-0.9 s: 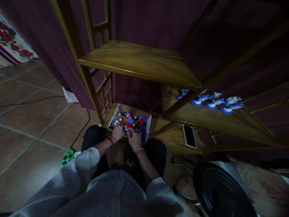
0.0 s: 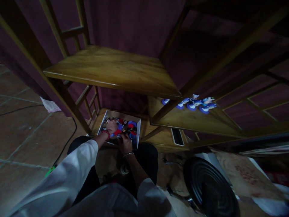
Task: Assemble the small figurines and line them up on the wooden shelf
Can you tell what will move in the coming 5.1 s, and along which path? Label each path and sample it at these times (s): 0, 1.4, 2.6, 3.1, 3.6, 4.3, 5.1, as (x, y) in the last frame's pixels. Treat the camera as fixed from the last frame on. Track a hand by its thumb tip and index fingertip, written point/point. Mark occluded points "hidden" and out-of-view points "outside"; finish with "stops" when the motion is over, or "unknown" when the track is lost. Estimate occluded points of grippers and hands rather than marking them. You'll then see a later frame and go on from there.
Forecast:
right hand: (120, 139)/(119, 135) (126, 129)/(125, 125) (119, 130)/(118, 129) (118, 134)/(116, 133) (134, 138)/(131, 136) (132, 144)/(128, 141) (126, 137)/(126, 134)

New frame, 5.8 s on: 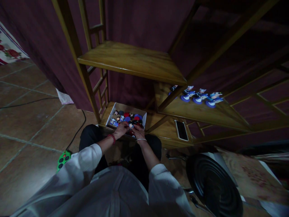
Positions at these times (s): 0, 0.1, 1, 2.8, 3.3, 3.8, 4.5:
left hand: (129, 128)/(129, 126) (129, 128)/(128, 126) (129, 125)/(131, 123) (124, 125)/(126, 126) stops

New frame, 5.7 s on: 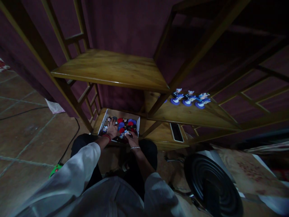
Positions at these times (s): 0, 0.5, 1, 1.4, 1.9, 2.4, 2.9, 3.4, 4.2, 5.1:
round light blue figurine base: hidden hidden (117, 126) (118, 127) (119, 132) (120, 133) (120, 133) (119, 132) stops
left hand: (118, 131)/(119, 125) (119, 132)/(118, 127) (118, 129)/(117, 125) (119, 130)/(117, 127) (118, 136)/(118, 130) (120, 137)/(122, 131) (121, 137)/(120, 130) stops

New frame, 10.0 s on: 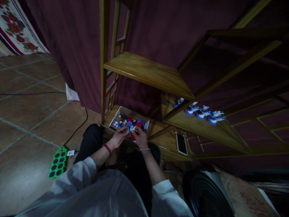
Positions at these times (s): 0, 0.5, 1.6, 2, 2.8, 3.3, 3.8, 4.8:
small white and blue figurine: (133, 128) (133, 128) (133, 129) (133, 131) (133, 129) (134, 129) (140, 131) (156, 139)
round light blue figurine base: (130, 130) (129, 130) (130, 131) (130, 130) (132, 131) (133, 132) (138, 133) (154, 142)
left hand: (129, 132)/(129, 128) (129, 132)/(129, 127) (130, 133)/(131, 128) (132, 132)/(131, 127) (133, 132)/(132, 128) (134, 134)/(133, 128) (140, 136)/(139, 131) (153, 144)/(155, 139)
right hand: (132, 131)/(133, 127) (132, 131)/(133, 127) (133, 132)/(133, 127) (132, 132)/(131, 127) (134, 133)/(134, 129) (135, 133)/(135, 130) (141, 134)/(140, 131) (155, 145)/(157, 139)

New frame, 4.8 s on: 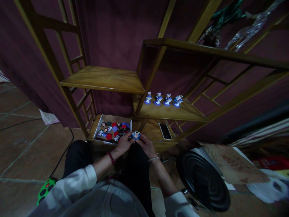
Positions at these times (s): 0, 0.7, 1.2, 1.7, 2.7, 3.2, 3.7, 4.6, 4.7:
small white and blue figurine: (136, 135) (149, 136) (156, 136) (168, 136) (189, 126) (196, 117) (196, 111) (192, 107) (191, 106)
round light blue figurine base: (135, 137) (148, 138) (155, 138) (166, 138) (186, 128) (194, 119) (193, 113) (190, 109) (189, 109)
left hand: (135, 140)/(135, 135) (146, 141)/(146, 136) (151, 141)/(153, 135) (159, 139)/(164, 135) (177, 132)/(183, 128) (187, 126)/(195, 121) (193, 124)/(194, 115) (196, 121)/(192, 113) (197, 121)/(192, 113)
right hand: (137, 141)/(138, 134) (149, 143)/(150, 135) (156, 142)/(157, 135) (168, 141)/(168, 135) (189, 132)/(189, 126) (196, 122)/(196, 118) (194, 116)/(196, 113) (191, 111)/(192, 108) (190, 110)/(191, 107)

